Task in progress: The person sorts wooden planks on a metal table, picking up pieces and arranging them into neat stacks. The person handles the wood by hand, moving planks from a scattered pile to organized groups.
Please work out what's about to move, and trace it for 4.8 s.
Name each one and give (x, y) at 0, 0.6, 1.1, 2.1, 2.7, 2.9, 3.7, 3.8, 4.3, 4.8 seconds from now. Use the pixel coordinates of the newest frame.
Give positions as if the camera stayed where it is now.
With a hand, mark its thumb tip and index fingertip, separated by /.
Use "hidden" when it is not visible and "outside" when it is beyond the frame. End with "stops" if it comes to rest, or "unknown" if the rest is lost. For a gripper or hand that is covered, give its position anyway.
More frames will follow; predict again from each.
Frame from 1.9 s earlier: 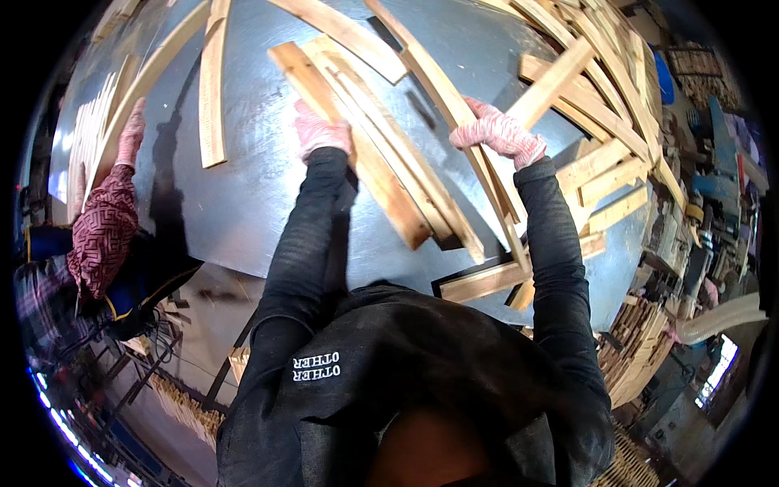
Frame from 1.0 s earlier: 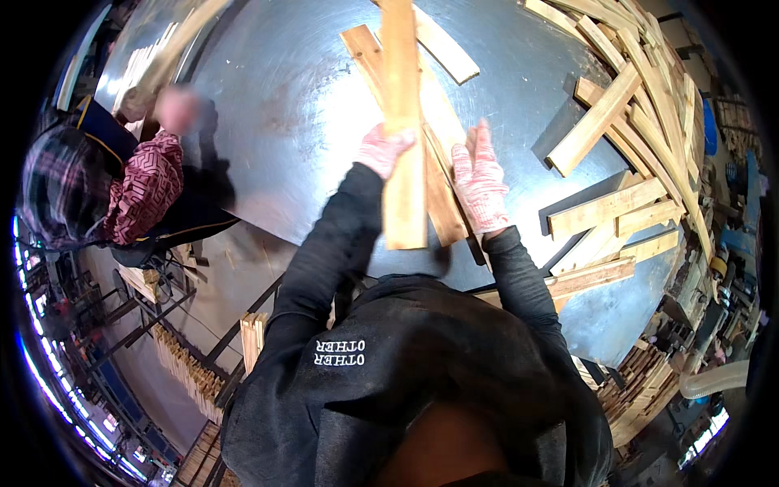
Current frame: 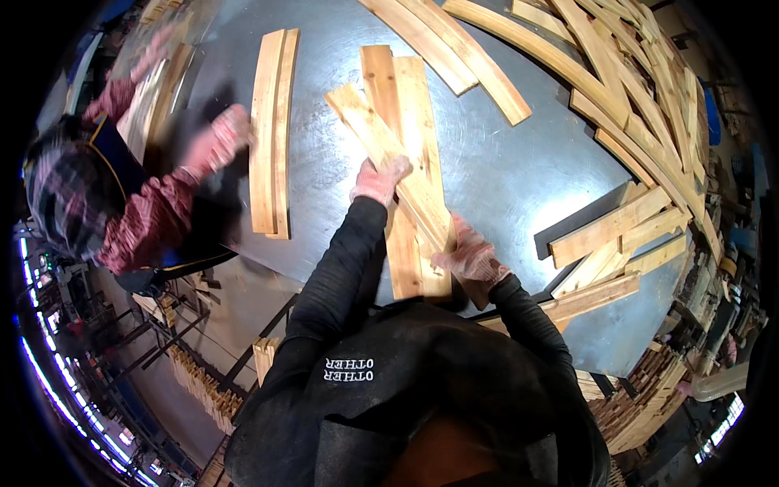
bundle of wooden planks: (402, 170) (353, 151) (341, 130) (336, 161) (338, 228) (345, 231) (302, 213) (298, 212) (288, 254) (288, 254)
broad pale curved plank: hidden hidden hidden (339, 112) (369, 176) (382, 172) (435, 134) (434, 132) (381, 154) (377, 155)
reddish plank with dark knots: hidden hidden hidden (450, 136) (450, 136) (450, 136) (450, 136) (450, 136) (450, 136) (489, 145)
light curved plank: hidden hidden hidden (502, 267) (502, 267) (502, 267) (502, 267) (502, 267) (517, 190) (513, 227)
left hand: (402, 159)/(378, 153) (331, 179)/(385, 157) (353, 177)/(379, 169) (367, 167)/(341, 158) (378, 200)/(355, 190) (378, 209)/(356, 205) (327, 208)/(280, 182) (314, 216)/(276, 189) (383, 227)/(382, 198) (360, 188)/(392, 194)
right hand: (433, 258)/(447, 213) (389, 202)/(402, 164) (452, 92)/(471, 55) (386, 176)/(401, 139) (392, 241)/(407, 195) (418, 230)/(423, 195) (464, 227)/(462, 206) (443, 231)/(451, 201) (490, 182)/(537, 134) (506, 220)/(516, 188)

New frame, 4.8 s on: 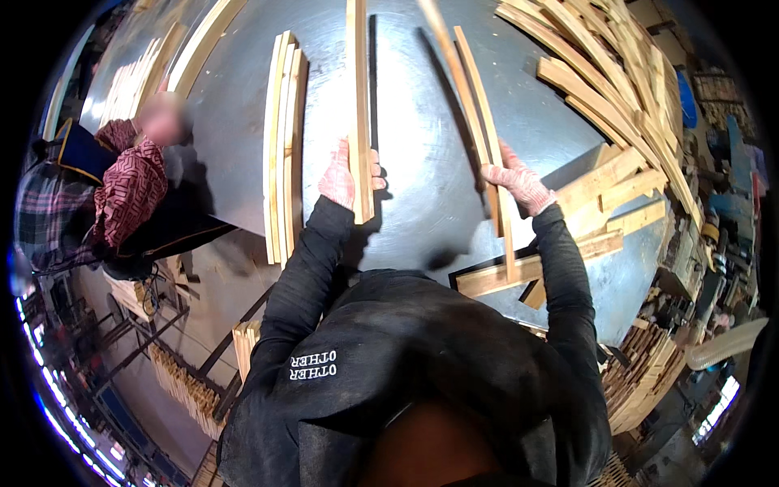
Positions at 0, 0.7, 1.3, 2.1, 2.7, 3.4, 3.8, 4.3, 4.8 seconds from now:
broad pale curved plank: (359, 110) (355, 113) (294, 86) (255, 85) hidden hidden hidden hidden hidden
reddish plank with dark knots: (464, 103) (436, 139) (435, 135) (305, 115) (288, 108) (386, 167) (333, 151) (374, 140) (399, 160)
light curved plank: (492, 146) (475, 154) (294, 82) (247, 72) hidden hidden hidden hidden hidden
pale yellow plank: (599, 180) (599, 180) (599, 180) (599, 180) (601, 184) (568, 250) (517, 235) (475, 127) (431, 136)
left hand: (343, 139)/(373, 147) (367, 163)/(358, 156) (297, 103)/(272, 78) (296, 129)/(252, 107) (304, 138)/(273, 133) (400, 183)/(383, 158) (347, 136)/(356, 141) (367, 150)/(372, 144) (418, 164)/(414, 152)
right hand: (484, 169)/(491, 145) (451, 168)/(475, 151) (417, 127)/(457, 100) (323, 204)/(325, 193) (546, 192)/(583, 196) (590, 332)/(595, 311) (559, 259)/(554, 237) (460, 157)/(470, 129) (425, 193)/(446, 161)

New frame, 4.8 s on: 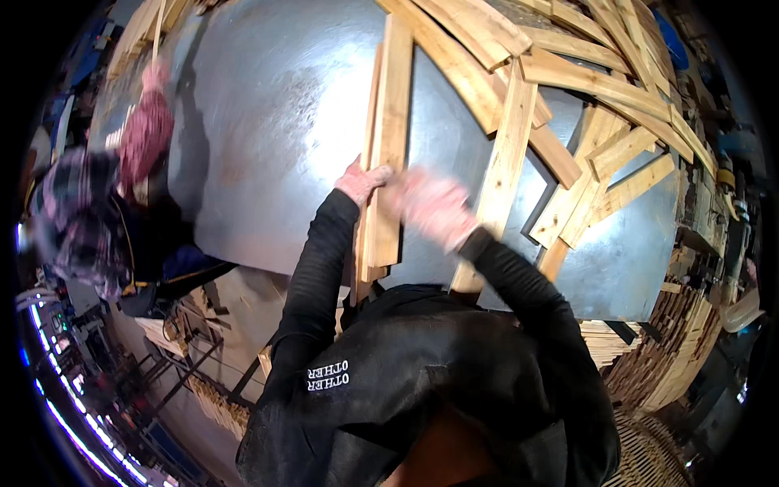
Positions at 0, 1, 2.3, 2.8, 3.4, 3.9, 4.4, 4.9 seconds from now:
reddish plank with dark knots: (368, 170) (327, 150) (168, 103) hidden hidden hidden hidden hidden
pale yellow plank: (391, 140) (336, 145) (175, 103) hidden hidden hidden hidden hidden
long pale plank: (503, 170) (483, 177) (362, 74) (360, 126) (362, 147) (314, 163) stops
long reddish curved plank: (545, 144) (545, 144) (545, 144) (545, 144) (545, 144) (529, 138) (611, 177) (360, 135)
golden curved plank: hidden hidden (404, 30) (404, 30) (404, 30) (438, 40) (445, 94) (445, 94)
left hand: (388, 170)/(386, 159) (351, 159)/(301, 137) (413, 124)/(394, 104) (387, 176)/(383, 154) (379, 164)/(373, 159) (334, 214)/(311, 195) (331, 210)/(307, 199) (332, 209)/(301, 200)
right hand: (395, 199)/(415, 162) (465, 157)/(515, 134) (359, 17)/(384, 15) (479, 58)/(490, 61) (429, 149)/(452, 103) (529, 161)/(542, 127) (617, 267)/(637, 226) (356, 157)/(361, 147)

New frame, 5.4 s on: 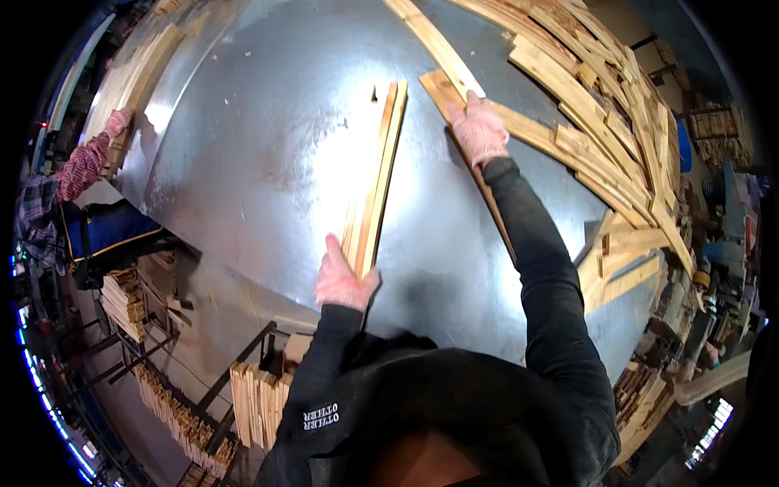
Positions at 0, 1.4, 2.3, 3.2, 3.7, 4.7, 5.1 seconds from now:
long pale plank: (365, 183) (313, 192) stops
long reddish curved plank: (377, 177) (347, 191) (347, 191) (345, 170) (324, 196) stops
golden curved plank: (471, 158) (353, 192) stops
tan curved plank: hidden (467, 146) (247, 164) stops
bunch of knotty planks: hidden hidden (538, 111) (498, 70) (482, 181) (449, 233) (396, 200)
slender pale curved plank: hidden hidden hidden hidden (568, 299) (568, 299) (498, 252)
left hand: (372, 272)/(326, 237) (474, 251)/(447, 213) (248, 233)/(228, 222) (381, 223)/(330, 179) (479, 239)/(448, 210) (469, 255)/(445, 220) (421, 231)/(404, 209)
right hand: (450, 114)/(468, 103) (478, 205)/(506, 179) (590, 150)/(596, 113) (529, 111)/(550, 87) (492, 234)/(532, 197) (482, 225)/(505, 203) (490, 294)/(511, 264)

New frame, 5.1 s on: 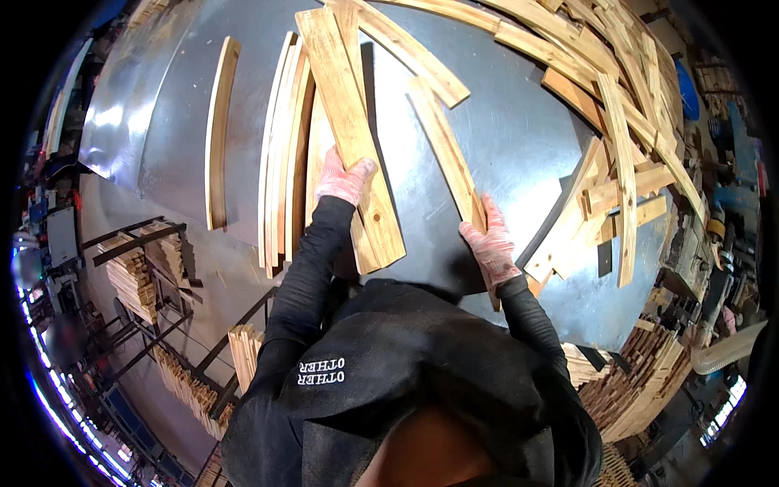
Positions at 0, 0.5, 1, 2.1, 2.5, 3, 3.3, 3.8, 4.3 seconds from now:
bunch of knotty planks: (352, 140) (366, 136) (358, 128) (376, 124) (380, 140) (376, 142) (366, 124) (352, 117) (348, 132)
slender pale curved plank: (458, 177) (377, 123) (356, 109) (367, 114) (383, 136) (380, 140) (366, 118) (361, 96) (345, 123)
small bunch of curved planks: hidden (478, 9) outside (465, 44) (415, 149) (413, 150) (393, 144) (375, 114) (368, 133)
streaked curved planks: hidden hidden hidden hidden (520, 45) (520, 45) (520, 45) (455, 2) outside
left hand: (373, 163)/(356, 145) (380, 175)/(362, 162) (349, 200)/(320, 180) (352, 195)/(332, 174) (390, 153)/(344, 132) (370, 150)/(334, 121) (392, 129)/(340, 92) (377, 152)/(331, 109) (370, 166)/(327, 132)
right hand: (457, 224)/(480, 191) (460, 37)/(472, 8) outside (463, 69)/(476, 65) (393, 201)/(397, 186) (387, 197)/(390, 194) (372, 185)/(379, 174) (470, 58)/(482, 18) (516, 35)/(510, 14)

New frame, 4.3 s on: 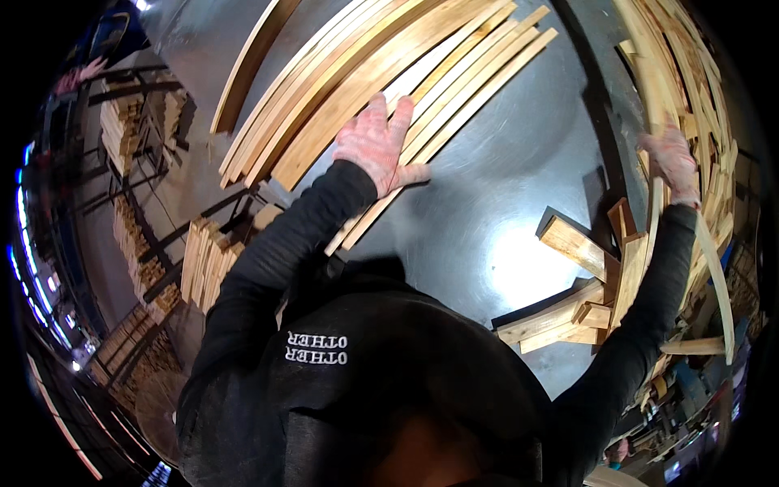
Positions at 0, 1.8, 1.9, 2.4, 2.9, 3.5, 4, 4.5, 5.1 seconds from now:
golden curved plank: (359, 85) (359, 85) (359, 85) (351, 113) (374, 124) outside (358, 6) (304, 7) outside
bunch of knotty planks: (420, 103) (394, 126) (390, 122) (378, 138) (392, 133) outside (381, 20) (324, 18) (334, 1)
slender pale curved plank: (432, 116) (412, 130) (407, 126) (393, 148) (404, 141) outside (398, 25) (337, 24) (344, 11)
small bunch of curved planks: (444, 128) (430, 135) (424, 131) (407, 155) (416, 147) (459, 2) (415, 34) (351, 30) (353, 20)
streaked curved planks: (655, 85) (526, 133) (501, 145) (433, 155) (439, 151) (491, 25) (433, 49) (366, 36) (365, 31)
left hand: (424, 164)/(400, 97) (399, 198)/(408, 161) (404, 214)/(418, 186) (347, 128)/(331, 113) (366, 130)/(356, 101) outside (323, 64)/(346, 28) (296, 119)/(262, 62) (359, 118)/(344, 61)
right hand: (646, 138)/(654, 114) (469, 183)/(470, 171) (431, 214)/(438, 202) (384, 199)/(427, 173) (400, 195)/(442, 164) outside (386, 71)/(445, 50) (360, 93)/(380, 57) (649, 153)/(671, 154)

